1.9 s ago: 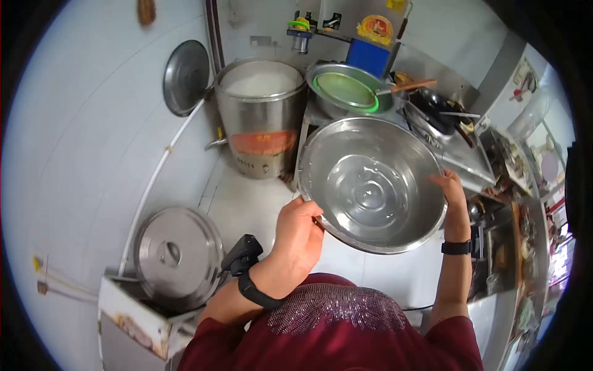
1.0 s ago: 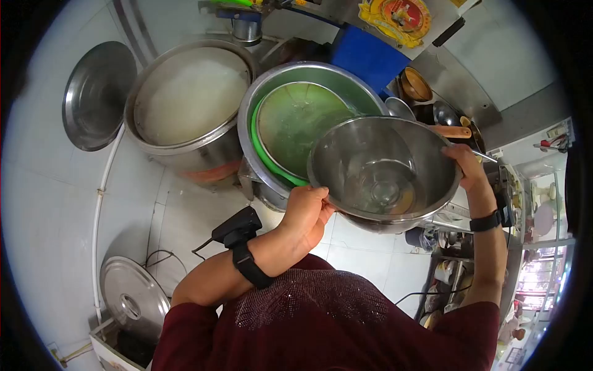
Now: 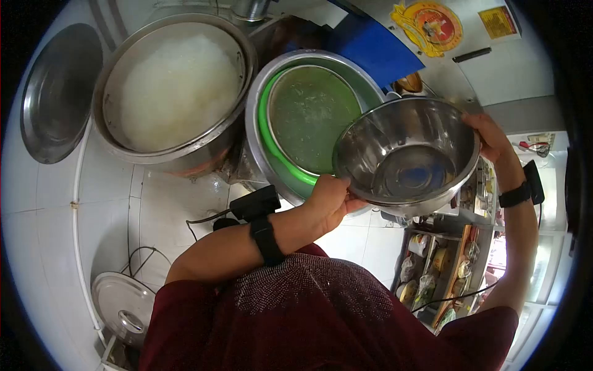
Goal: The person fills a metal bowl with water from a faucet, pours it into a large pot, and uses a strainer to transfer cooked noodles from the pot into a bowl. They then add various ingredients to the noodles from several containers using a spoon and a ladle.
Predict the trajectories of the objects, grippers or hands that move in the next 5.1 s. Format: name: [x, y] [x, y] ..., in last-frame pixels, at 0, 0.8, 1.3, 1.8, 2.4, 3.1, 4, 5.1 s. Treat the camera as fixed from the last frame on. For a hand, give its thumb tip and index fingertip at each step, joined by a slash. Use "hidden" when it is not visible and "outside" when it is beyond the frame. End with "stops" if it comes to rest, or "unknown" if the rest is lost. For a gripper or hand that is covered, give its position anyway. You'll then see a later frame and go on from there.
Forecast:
stainless steel mixing bowl: [407, 154] [227, 88] [168, 104] [174, 92] outside outside outside outside
left hand: [351, 177]/[360, 181] [161, 127]/[171, 129] [137, 144]/[144, 142] [167, 161]/[176, 155] outside outside outside outside
right hand: [467, 117]/[461, 120] outside outside outside [123, 365]/[121, 362] outside outside outside

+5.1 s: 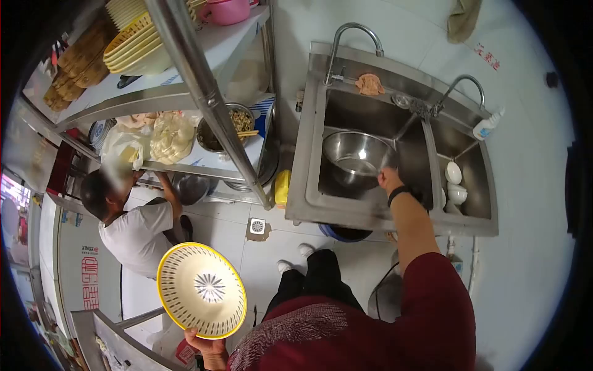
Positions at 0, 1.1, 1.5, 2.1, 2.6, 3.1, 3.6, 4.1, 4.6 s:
stainless steel mixing bowl: [358, 160] [360, 162] [353, 140] hidden hidden hidden hidden hidden hidden
yellow-rimmed cream plastic colander: [202, 290] [208, 275] [216, 297] outside hidden hidden hidden hidden hidden
left hand: [194, 329]/[194, 305] [215, 323]/[205, 303] [227, 343]/[218, 326] outside outside unknown
right hand: [379, 175]/[381, 172] [342, 199]/[347, 193] [333, 168]/[336, 165] [201, 346]/[204, 339] outside unknown

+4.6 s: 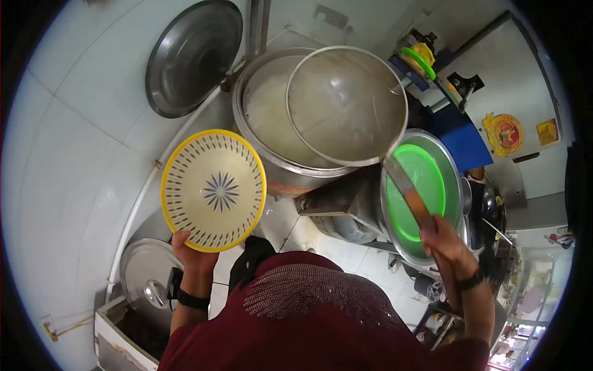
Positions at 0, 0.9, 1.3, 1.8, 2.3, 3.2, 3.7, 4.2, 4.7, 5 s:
yellow-rimmed cream plastic colander: [214, 190] [170, 178] [182, 180] [171, 195] [163, 196] [166, 188] [176, 162] [171, 170] [180, 157] [176, 164]
mesh strainer with wooden handle: [347, 106] [284, 102] [301, 76] [326, 114] [282, 122] [281, 120] [286, 97] [310, 104] [307, 97] [313, 103]
bunch of cooked wide noodles: hidden hidden hidden hidden [279, 127] [278, 118] [278, 93] [307, 103] [305, 92] [309, 100]
left hand: [187, 232]/[195, 204] [149, 218]/[158, 193] [160, 220]/[169, 195] [156, 236]/[161, 209] [149, 237]/[155, 212] [151, 228]/[158, 203] [151, 203]/[163, 177] [153, 209]/[161, 185] [154, 198]/[167, 175] [152, 204]/[164, 180]
right hand: [423, 232]/[426, 226] [385, 143]/[383, 132] [403, 107]/[403, 100] [396, 125]/[396, 123] [352, 172]/[355, 169] [350, 162]/[357, 163] [326, 174]/[332, 176] [344, 151]/[349, 157] [344, 169]/[348, 174] [342, 157]/[348, 165]

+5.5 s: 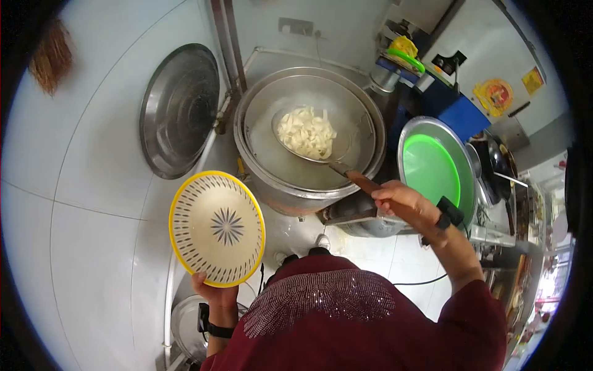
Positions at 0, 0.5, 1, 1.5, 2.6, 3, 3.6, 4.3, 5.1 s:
yellow-rimmed cream plastic colander: [218, 228] [209, 241] [246, 253] [268, 284] [314, 258] [317, 258] [332, 264] [321, 263] [260, 248]
mesh strainer with wooden handle: [310, 133] [321, 127] [344, 151] [352, 161] [469, 188] [453, 184] [471, 189] [470, 191] [351, 164]
bunch of cooked wide noodles: [307, 133] [320, 130] [339, 155] [347, 166] [466, 195] [450, 187] [468, 190] [466, 192] [346, 164]
left hand: [203, 273]/[206, 245] [200, 281]/[203, 255] [239, 303]/[236, 269] [269, 333]/[258, 302] [295, 305]/[298, 271] [303, 309]/[304, 274] [312, 317]/[314, 282] [301, 313]/[303, 280] [258, 287]/[254, 261]
right hand: [372, 192]/[377, 196] [355, 187]/[360, 195] [409, 231]/[410, 229] [410, 249]/[410, 244] [495, 265]/[498, 261] [471, 261]/[467, 255] [489, 259]/[489, 256] [490, 275]/[484, 266] [412, 177]/[411, 183]

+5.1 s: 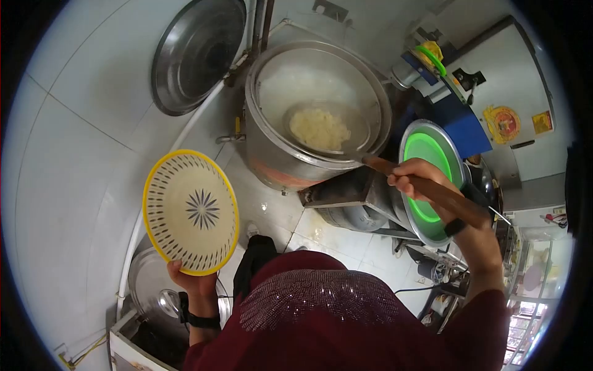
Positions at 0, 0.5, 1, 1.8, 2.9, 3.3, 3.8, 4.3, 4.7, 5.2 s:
yellow-rimmed cream plastic colander: [191, 212] [177, 194] [190, 187] [220, 207] [269, 58] [260, 67] [248, 89] [289, 100] [301, 94] [217, 157]
mesh strainer with wooden handle: [324, 130] [327, 108] [323, 120] [342, 111] [331, 100] [343, 102] [342, 104] [350, 39] [372, 19] [343, 97]
bunch of cooked wide noodles: [319, 129] [328, 115] [325, 121] [335, 119] [326, 110] [349, 92] [348, 101] [358, 54] [299, 97] [215, 158]
left hand: [180, 262]/[182, 228] [166, 247]/[169, 212] [173, 241]/[180, 207] [201, 263]/[204, 223] [267, 93]/[239, 55] [255, 96]/[224, 64] [241, 111]/[213, 90] [274, 104]/[258, 99] [278, 109]/[280, 97] [186, 192]/[194, 166]
right hand: [399, 164]/[396, 171] [350, 170]/[351, 175] [360, 173]/[366, 181] [368, 229]/[369, 219] [361, 203]/[359, 208] [370, 205]/[368, 210] [368, 219]/[368, 224] [405, 204]/[410, 194] [438, 195]/[448, 182] [395, 106]/[397, 105]

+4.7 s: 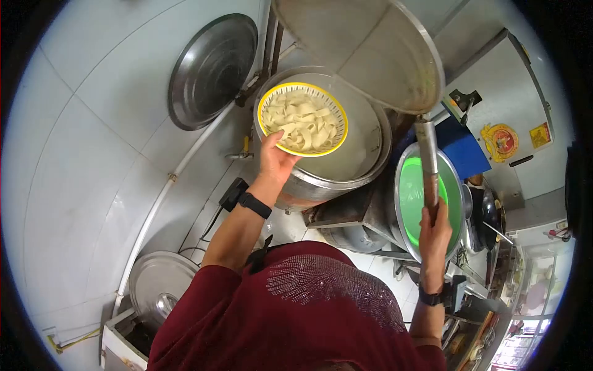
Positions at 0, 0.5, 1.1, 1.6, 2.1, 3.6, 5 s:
yellow-rimmed cream plastic colander: [303, 120] [228, 170] [201, 190] [206, 187] [206, 189] [207, 189] [212, 185]
mesh strainer with wooden handle: [363, 51] [344, 123] [301, 141] [324, 136] [301, 112] [328, 131] [337, 116]
bunch of cooked wide noodles: [301, 122] [226, 171] [200, 190] [206, 188] [207, 189] [207, 189] [212, 187]
left hand: [282, 131]/[285, 122] [199, 197]/[208, 176] [175, 221]/[182, 202] [177, 218]/[184, 199] [179, 222]/[184, 201] [177, 222]/[187, 200] [179, 217]/[190, 191]
right hand: [426, 209]/[436, 197] [392, 130]/[393, 129] [337, 167]/[337, 172] [356, 164]/[354, 170] [341, 160]/[343, 166] [385, 153]/[385, 150] [372, 214]/[375, 215]

